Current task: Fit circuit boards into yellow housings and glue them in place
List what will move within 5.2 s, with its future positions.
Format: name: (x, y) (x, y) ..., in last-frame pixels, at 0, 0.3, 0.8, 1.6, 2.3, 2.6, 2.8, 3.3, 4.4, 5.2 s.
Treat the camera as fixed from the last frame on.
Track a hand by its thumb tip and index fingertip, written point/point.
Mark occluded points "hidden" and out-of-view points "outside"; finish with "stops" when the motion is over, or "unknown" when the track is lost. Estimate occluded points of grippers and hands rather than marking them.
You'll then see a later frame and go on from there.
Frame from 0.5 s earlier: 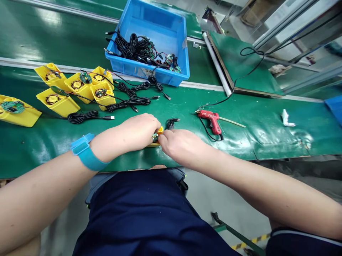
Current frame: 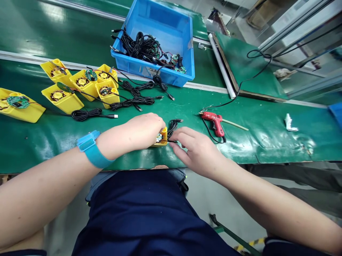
right hand: (173, 142)/(169, 143) (168, 143)/(168, 146) (165, 141)/(169, 139) (175, 130)/(173, 136) (169, 135)/(170, 141) (170, 134)/(168, 140) (175, 134)/(171, 141) (172, 141)/(166, 140) (174, 141)/(169, 141) (170, 140)/(170, 141)

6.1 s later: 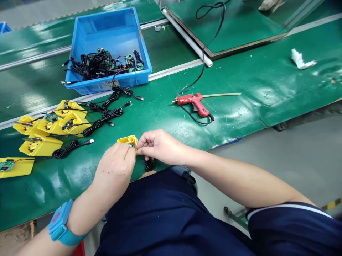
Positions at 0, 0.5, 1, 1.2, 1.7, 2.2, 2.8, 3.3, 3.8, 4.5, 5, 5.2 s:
yellow housing with circuit board and USB cable: (128, 143) (128, 143) (128, 147) (128, 148) (128, 145) (126, 145) (122, 145) (125, 148) stops
left hand: (131, 154)/(132, 160) (132, 155)/(132, 162) (116, 166)/(118, 173) (110, 179)/(106, 192) (128, 154)/(133, 157) (127, 155)/(130, 159) (139, 160)/(140, 152) (114, 158)/(118, 163) (111, 169)/(116, 165) (124, 159)/(128, 160) (110, 160)/(114, 162) (104, 166)/(105, 170)
right hand: (138, 152)/(139, 152) (137, 153)/(139, 152) (136, 153)/(138, 152) (136, 154)/(138, 153) (135, 157)/(132, 152) (134, 156)/(133, 151) (130, 159)/(131, 149) (130, 160)/(132, 151) stops

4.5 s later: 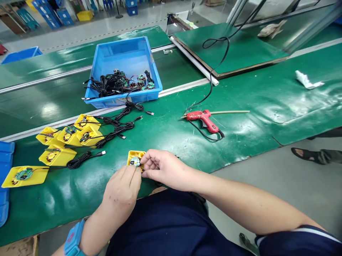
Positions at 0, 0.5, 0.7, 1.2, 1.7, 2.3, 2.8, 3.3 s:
left hand: (138, 174)/(141, 175) (124, 173)/(128, 177) (118, 180)/(119, 184) (136, 175)/(141, 172) (138, 175)/(141, 176) (96, 193)/(98, 202) (151, 222)/(156, 229) (142, 209)/(125, 179)
right hand: (142, 175)/(143, 167) (143, 176)/(144, 167) (143, 176)/(144, 167) (141, 177)/(142, 168) (142, 177)/(142, 168) (199, 164)/(193, 164) outside/(155, 241) (171, 215)/(167, 197)

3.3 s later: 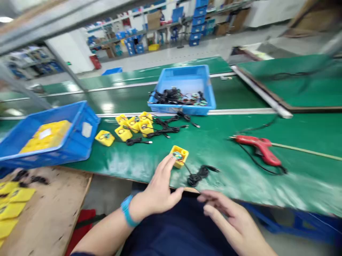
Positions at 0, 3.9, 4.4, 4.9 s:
left hand: (179, 186)/(175, 156) outside (92, 238)/(115, 214) (145, 205)/(144, 186)

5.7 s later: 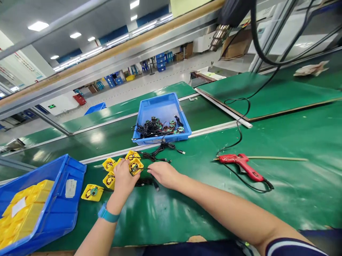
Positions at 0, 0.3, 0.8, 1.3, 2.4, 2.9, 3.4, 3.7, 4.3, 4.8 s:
yellow housing with circuit board and USB cable: (136, 167) (164, 183) (177, 187) (179, 189) (176, 189) (178, 195) (177, 194) (175, 194) (171, 195) (176, 193)
left hand: (138, 171)/(131, 163) (167, 189)/(159, 177) (179, 197)/(169, 181) (180, 198)/(169, 178) (182, 200)/(169, 182) (180, 201)/(175, 185) (185, 205)/(175, 188) (184, 206)/(180, 193) (181, 207)/(181, 198) (180, 203)/(183, 202)
right hand: (149, 172)/(149, 174) (181, 174)/(176, 174) (187, 185)/(181, 177) (174, 179)/(173, 181) (182, 183)/(180, 185) (175, 189)/(174, 191) (179, 197)/(180, 194) (183, 201)/(185, 199) (182, 205)/(181, 198) (189, 197)/(181, 194)

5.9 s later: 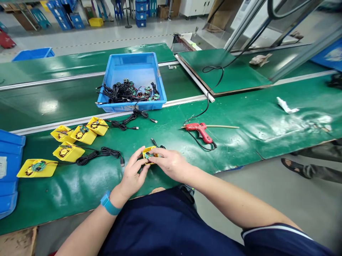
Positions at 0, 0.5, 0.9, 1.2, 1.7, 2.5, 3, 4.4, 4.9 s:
left hand: (147, 165)/(150, 161) (151, 161)/(156, 154) (156, 165)/(150, 161) (155, 163)/(155, 155) (153, 164)/(155, 157) (150, 167)/(156, 161) (145, 169)/(155, 164) (148, 168)/(153, 160) (148, 167)/(156, 160)
right hand: (155, 160)/(148, 161) (161, 163)/(151, 164) (160, 161)/(155, 159) (162, 158)/(156, 153) (161, 154)/(157, 154) (158, 155)/(152, 155) (160, 160)/(155, 149) (156, 157)/(152, 154) (156, 155)/(154, 153)

